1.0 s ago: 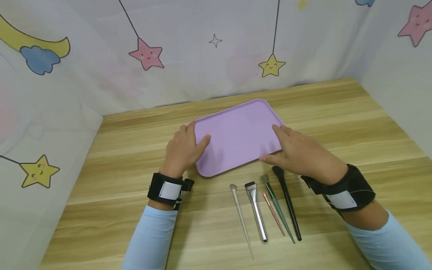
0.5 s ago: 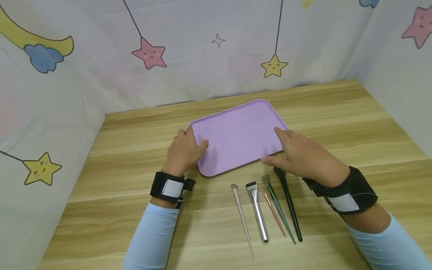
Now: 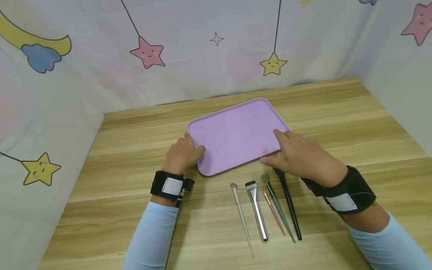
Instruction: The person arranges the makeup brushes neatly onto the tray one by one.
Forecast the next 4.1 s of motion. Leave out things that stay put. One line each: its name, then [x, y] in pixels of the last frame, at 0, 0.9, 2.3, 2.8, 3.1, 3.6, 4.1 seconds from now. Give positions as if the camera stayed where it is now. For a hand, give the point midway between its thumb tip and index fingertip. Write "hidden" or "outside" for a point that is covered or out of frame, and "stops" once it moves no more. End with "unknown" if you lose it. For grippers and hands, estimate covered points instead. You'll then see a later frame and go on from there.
black makeup brush: [289, 200] [289, 200] [289, 200] [290, 198] [289, 197] [286, 175] [282, 159]
left hand: [190, 139] [191, 140] [195, 133] stops
right hand: [264, 146] [262, 150] [279, 175] [283, 190] [283, 190] [283, 173] [277, 160]

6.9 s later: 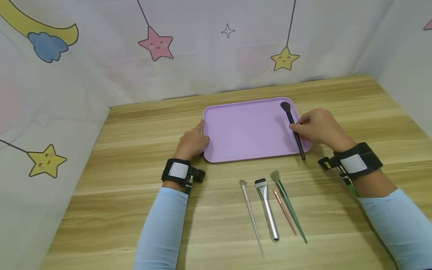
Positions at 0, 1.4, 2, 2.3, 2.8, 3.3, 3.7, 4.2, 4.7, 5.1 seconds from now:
right hand: [288, 129] [286, 126] [288, 124] [288, 125] [285, 129] [288, 131] [291, 133] [288, 140] [286, 148] [284, 152]

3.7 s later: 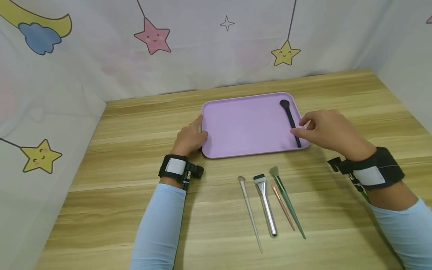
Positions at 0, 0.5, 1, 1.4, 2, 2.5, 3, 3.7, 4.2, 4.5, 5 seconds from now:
green makeup brush: [288, 201] [288, 201] [288, 201] [288, 201] [288, 201] [288, 201] [288, 201] [288, 201] [288, 201] [291, 196] [289, 188]
right hand: [291, 130] [287, 137] [286, 146] [283, 149] [281, 157] [281, 164] [280, 170] [282, 180] [283, 190] stops

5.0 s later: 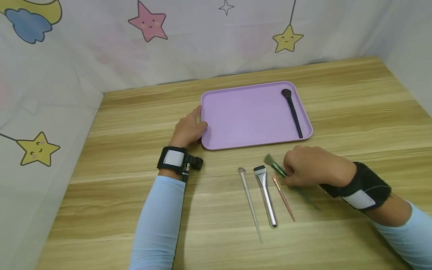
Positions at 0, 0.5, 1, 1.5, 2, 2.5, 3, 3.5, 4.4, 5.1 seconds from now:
green makeup brush: [290, 179] [286, 167] [281, 156] [280, 148] [281, 141] [281, 135] [284, 131] [285, 129] [285, 126] [283, 123]
right hand: [285, 179] [281, 167] [276, 157] [275, 149] [275, 143] [276, 137] [278, 133] [279, 130] [278, 127] [276, 122]

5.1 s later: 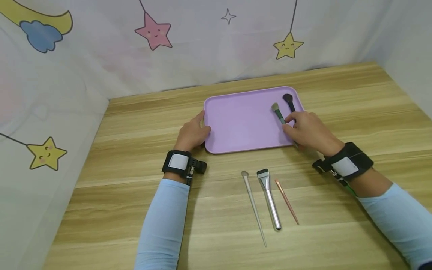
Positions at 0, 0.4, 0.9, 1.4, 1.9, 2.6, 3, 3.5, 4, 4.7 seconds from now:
right hand: [278, 126] [278, 126] [277, 125] [280, 136] [279, 133] [279, 134] [277, 135] [276, 136] [275, 142] [272, 150]

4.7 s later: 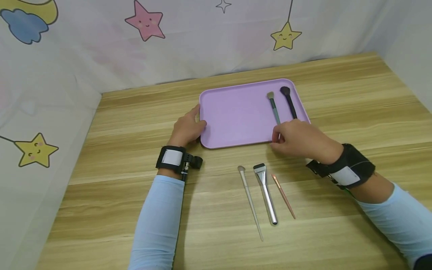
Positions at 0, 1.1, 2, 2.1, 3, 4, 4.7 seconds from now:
right hand: [268, 145] [269, 152] [269, 157] [269, 158] [269, 163] [271, 172] [278, 180]

